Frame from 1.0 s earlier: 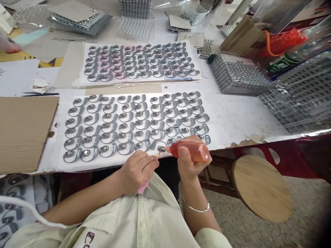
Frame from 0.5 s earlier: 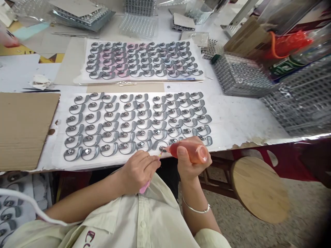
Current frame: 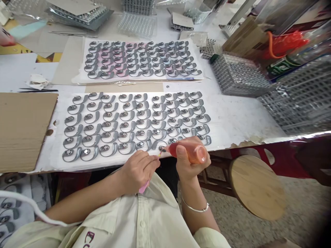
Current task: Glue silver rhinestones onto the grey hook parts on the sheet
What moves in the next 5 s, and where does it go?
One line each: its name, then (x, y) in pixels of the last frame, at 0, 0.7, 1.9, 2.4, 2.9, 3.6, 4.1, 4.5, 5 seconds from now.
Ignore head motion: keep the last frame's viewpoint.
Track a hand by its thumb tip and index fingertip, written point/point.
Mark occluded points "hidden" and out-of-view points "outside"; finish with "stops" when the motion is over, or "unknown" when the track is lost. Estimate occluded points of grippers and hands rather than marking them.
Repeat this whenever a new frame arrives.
red glue squeeze bottle: (188, 152) (189, 152) (199, 161) (194, 160) (195, 162) (195, 163) stops
pink flat stick tool: (145, 183) (146, 183) (145, 184) (146, 183) (146, 183) (145, 180) (144, 169) (143, 166) (142, 161)
left hand: (156, 166)/(161, 163) (156, 166)/(161, 163) (156, 166)/(162, 164) (157, 167)/(162, 164) (157, 165)/(162, 164) (156, 164)/(164, 163) (156, 160)/(162, 161) (157, 159)/(162, 159) (156, 157)/(160, 158)
right hand: (176, 145)/(177, 146) (178, 144)/(179, 147) (191, 157)/(192, 152) (185, 155)/(188, 150) (185, 156)/(188, 152) (185, 159)/(186, 155) stops

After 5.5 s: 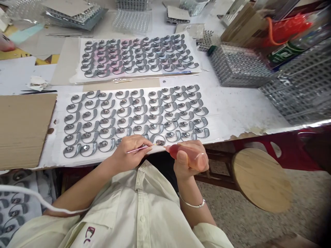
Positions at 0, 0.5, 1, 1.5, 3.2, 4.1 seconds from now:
red glue squeeze bottle: (188, 155) (186, 155) (184, 155) (184, 157) (185, 173) (227, 181)
pink flat stick tool: (139, 149) (139, 148) (141, 142) (141, 142) (137, 138) (169, 159)
left hand: (151, 147)/(153, 148) (151, 146)/(153, 148) (151, 143)/(154, 145) (151, 143)/(154, 145) (152, 137)/(148, 139) (170, 155)/(157, 154)
right hand: (177, 150)/(178, 148) (176, 150)/(176, 148) (172, 151)/(176, 147) (171, 152)/(177, 148) (193, 155)/(178, 165) (246, 175)/(222, 170)

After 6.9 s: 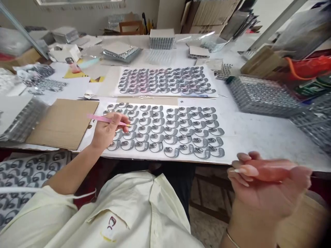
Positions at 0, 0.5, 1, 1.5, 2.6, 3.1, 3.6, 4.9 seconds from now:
red glue squeeze bottle: (269, 171) (203, 94) (188, 83) (182, 84) (180, 100) (174, 103) (172, 106) (170, 106)
pink flat stick tool: (108, 120) (110, 113) (127, 105) (134, 102) (144, 125) (146, 132) (147, 138) (147, 139)
left hand: (121, 113)/(127, 120) (127, 112)/(127, 109) (140, 104)/(143, 100) (143, 101)/(145, 101) (152, 120)/(156, 119) (155, 120)/(157, 122) (154, 124)/(156, 126) (155, 124)/(157, 125)
right hand: (312, 172)/(252, 156) (213, 83)/(198, 99) (191, 74)/(187, 86) (179, 75)/(184, 84) (178, 91)/(179, 101) (170, 99)/(171, 104) (167, 102)/(169, 105) (164, 104)/(166, 107)

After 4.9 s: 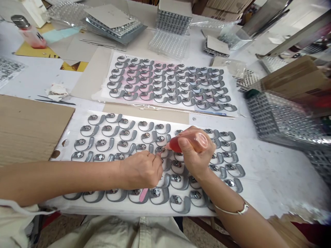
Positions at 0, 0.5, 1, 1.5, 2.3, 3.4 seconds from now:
red glue squeeze bottle: (188, 143) (193, 143) (189, 143) (189, 144) (189, 145) (191, 151)
right hand: (178, 137)/(179, 140) (184, 137)/(184, 137) (180, 136)/(181, 138) (181, 137)/(183, 137) (179, 138)/(181, 139) (176, 144)/(183, 148)

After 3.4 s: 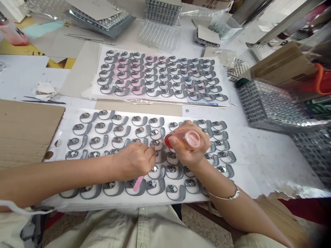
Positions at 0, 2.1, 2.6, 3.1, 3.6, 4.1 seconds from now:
red glue squeeze bottle: (182, 141) (180, 144) (180, 143) (211, 115) (189, 124) (173, 135)
pink flat stick tool: (141, 178) hidden (135, 169) (135, 166) (135, 162) (128, 166)
right hand: (168, 135)/(175, 138) (167, 140)/(171, 140) (167, 140)/(170, 140) (227, 98)/(216, 112) (203, 100)/(189, 116) (177, 115)/(174, 123)

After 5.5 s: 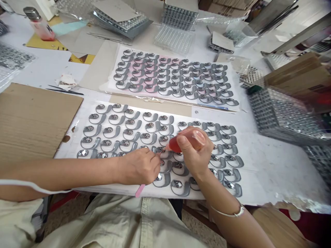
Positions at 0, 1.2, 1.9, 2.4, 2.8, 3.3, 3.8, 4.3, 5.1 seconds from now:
red glue squeeze bottle: (186, 141) (187, 142) (188, 143) (191, 144) (189, 144) (190, 146) (192, 150) (192, 153) (191, 153)
pink flat stick tool: (142, 186) (142, 186) (142, 186) (142, 186) (142, 186) (141, 185) (142, 182) (142, 177) (140, 168)
right hand: (177, 135)/(180, 137) (177, 135)/(180, 139) (177, 136)/(180, 141) (181, 136)/(184, 140) (179, 136)/(182, 140) (179, 138)/(184, 141) (177, 142)/(184, 146) (177, 145)/(184, 147) (178, 147)/(182, 149)

